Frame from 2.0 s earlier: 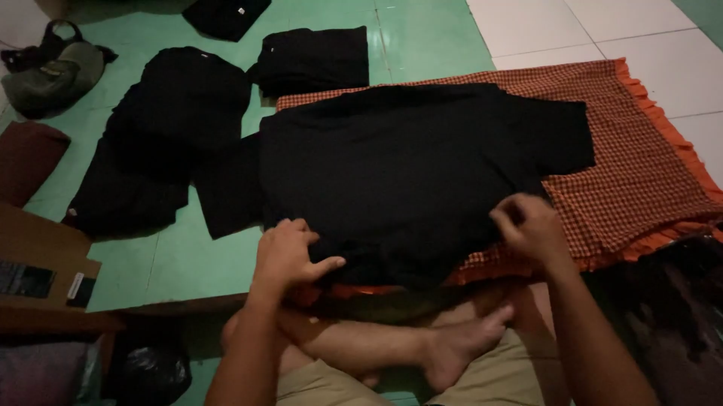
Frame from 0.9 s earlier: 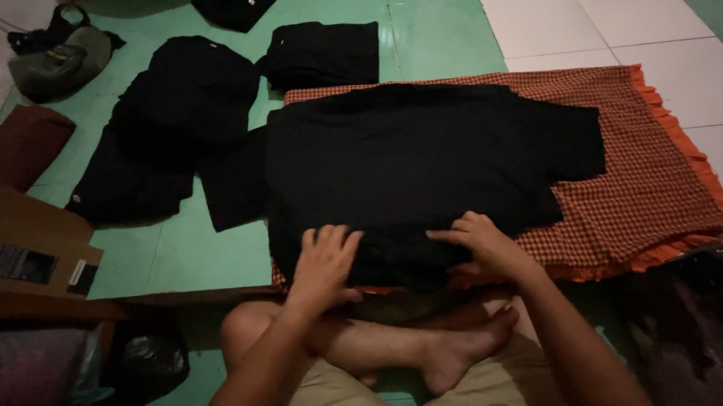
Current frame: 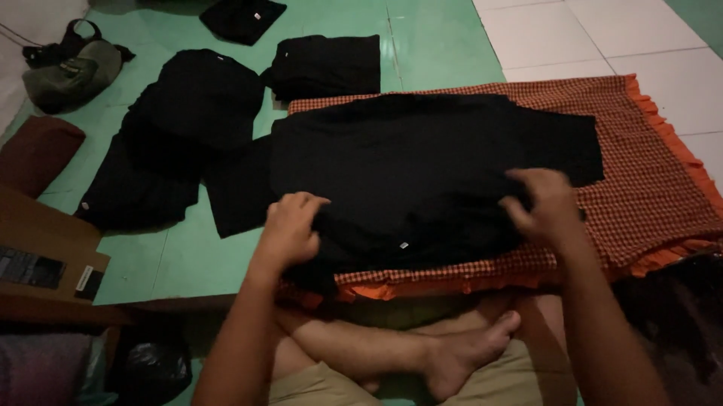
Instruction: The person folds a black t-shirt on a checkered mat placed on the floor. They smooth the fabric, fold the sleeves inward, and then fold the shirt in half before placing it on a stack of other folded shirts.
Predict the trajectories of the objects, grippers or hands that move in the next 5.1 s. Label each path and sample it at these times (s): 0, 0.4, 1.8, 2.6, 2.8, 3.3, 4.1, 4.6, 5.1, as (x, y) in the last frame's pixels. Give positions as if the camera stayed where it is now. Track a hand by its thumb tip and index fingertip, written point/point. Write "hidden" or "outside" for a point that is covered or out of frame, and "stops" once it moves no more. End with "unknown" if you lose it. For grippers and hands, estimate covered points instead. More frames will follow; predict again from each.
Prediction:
black t-shirt: (407, 214) (408, 213) (407, 213) (408, 208) (409, 207) (410, 206) (410, 203) (406, 193) (402, 183)
left hand: (316, 233)/(325, 202) (336, 242)/(333, 212) (279, 210)/(292, 204) (341, 195)/(329, 186) (338, 196)/(322, 193) (357, 184)/(346, 187) (347, 166)/(333, 179) (320, 134)/(306, 138) (323, 104)/(307, 110)
right hand: (510, 203)/(516, 173) (467, 209)/(463, 181) (509, 181)/(508, 169) (462, 183)/(466, 175) (467, 183)/(468, 178) (451, 181)/(451, 178) (458, 155)/(464, 157) (463, 112)/(469, 113) (454, 93)/(462, 96)

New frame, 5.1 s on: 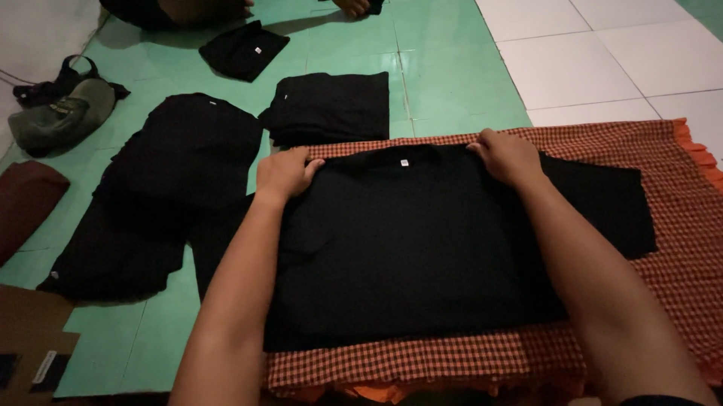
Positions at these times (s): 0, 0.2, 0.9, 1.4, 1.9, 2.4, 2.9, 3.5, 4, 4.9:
black t-shirt: (412, 246) (412, 243) (423, 245) (400, 248) (390, 254) (374, 255) (378, 257) (373, 257) (379, 255) (386, 253)
left hand: (322, 159)/(305, 163) (320, 159)/(304, 164) (329, 256)/(312, 226) (216, 240)/(217, 238) (238, 244)/(214, 229) (213, 248)/(216, 242) (268, 246)/(263, 243) (331, 310)/(324, 282) (269, 331)/(272, 342) (247, 231)/(240, 230)
right hand: (472, 144)/(481, 146) (474, 137)/(489, 140) (387, 194)/(384, 180) (276, 207)/(261, 195) (266, 222)/(253, 199) (311, 195)/(303, 212) (335, 165)/(322, 173) (283, 164)/(278, 168) (261, 190)/(248, 185) (238, 203)/(227, 191)

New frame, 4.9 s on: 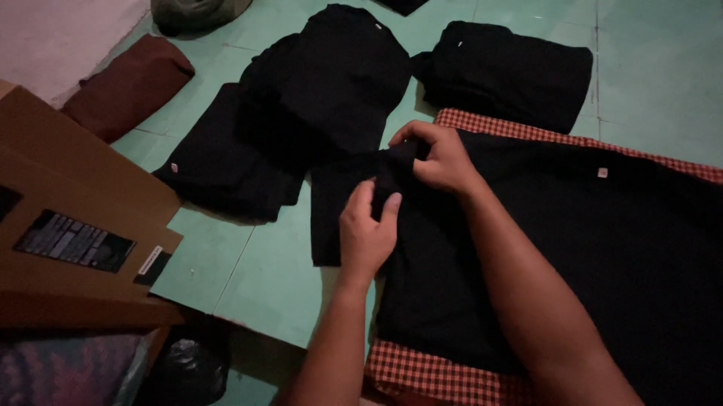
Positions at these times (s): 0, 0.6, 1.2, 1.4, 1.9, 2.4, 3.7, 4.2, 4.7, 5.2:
black t-shirt: (585, 288) (582, 284) (583, 284) (584, 283) (583, 282) (583, 281) (582, 282) (583, 283) (592, 299) (603, 303)
left hand: (396, 195)/(385, 190) (373, 204)/(347, 195) (341, 208)/(327, 210) (342, 211)/(331, 210) (346, 213)/(334, 197) (347, 214)/(347, 186) (398, 219)/(386, 187) (380, 217)/(375, 204) (419, 286)/(395, 283) (429, 293)/(397, 288)
right hand: (396, 158)/(388, 140) (399, 148)/(393, 157) (389, 193)/(382, 195) (388, 181)/(357, 158) (376, 180)/(370, 172) (373, 192)/(369, 179) (421, 177)/(420, 169) (412, 189)/(408, 165) (423, 342)/(424, 286) (501, 328)/(510, 286)

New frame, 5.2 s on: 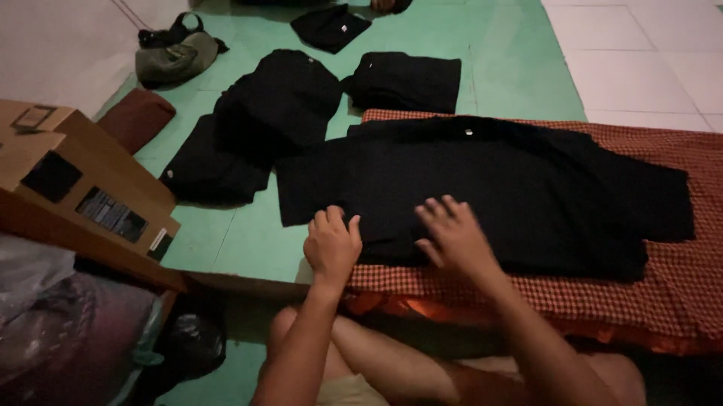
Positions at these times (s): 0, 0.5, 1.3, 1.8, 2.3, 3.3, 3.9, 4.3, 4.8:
black t-shirt: (469, 201) (467, 205) (470, 206) (458, 209) (457, 207) (454, 207) (450, 211) (460, 211) (469, 205)
left hand: (361, 217)/(339, 219) (395, 139)/(393, 131) (450, 160)/(451, 149) (544, 163)/(553, 147) (541, 165)/(547, 150) (563, 143)/(556, 141) (544, 137)/(547, 123) (509, 152)/(518, 120) (565, 237)/(543, 187)
right hand: (421, 242)/(418, 209) (506, 161)/(505, 139) (588, 166)/(595, 153) (610, 205)/(617, 199) (643, 210)/(655, 185) (652, 192)/(648, 185) (637, 172)/(629, 164) (597, 198)/(608, 171) (542, 182)/(545, 147)

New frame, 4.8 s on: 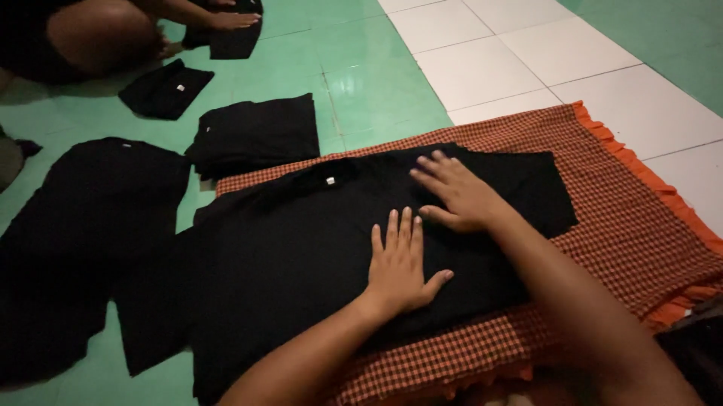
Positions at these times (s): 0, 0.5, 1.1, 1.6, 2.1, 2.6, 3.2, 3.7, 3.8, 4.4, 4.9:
left hand: (454, 275)/(419, 221) (297, 222)/(284, 204) (217, 231)/(207, 222) (203, 221)/(196, 222) (252, 185)/(246, 186) (286, 223)/(274, 188) (171, 274)/(158, 258) (192, 286)/(167, 257) (204, 294)/(175, 263) (293, 346)/(266, 290) (291, 336)/(259, 290)
right hand: (419, 212)/(411, 172) (375, 228)/(368, 180) (372, 237)/(363, 184) (284, 314)/(272, 254) (281, 314)/(272, 254) (286, 312)/(274, 254) (237, 389)/(217, 311) (242, 393)/(216, 314) (243, 393)/(216, 318) (376, 288)/(367, 233) (431, 271)/(426, 217)

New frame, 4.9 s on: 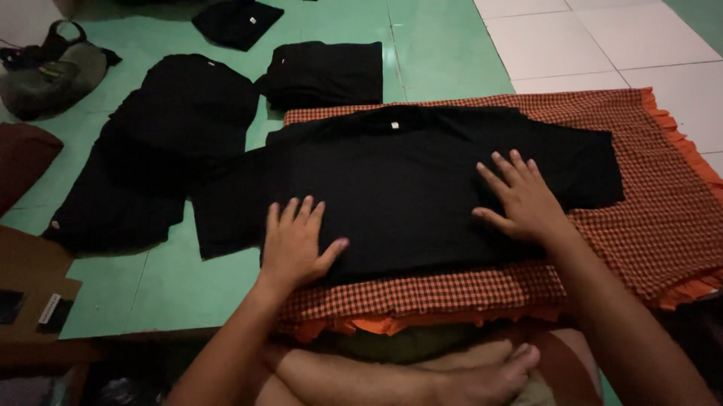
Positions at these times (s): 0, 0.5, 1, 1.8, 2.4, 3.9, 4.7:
left hand: (345, 245)/(320, 203) (375, 183)/(347, 145) (368, 164)/(347, 118) (371, 169)/(342, 139) (469, 206)/(462, 165) (553, 193)/(548, 175) (515, 145)/(505, 115)
right hand: (475, 215)/(479, 166) (440, 165)/(451, 114) (420, 169)/(427, 115) (430, 169)/(439, 120) (558, 150)/(572, 143) (537, 158)/(536, 135) (517, 158)/(523, 131)

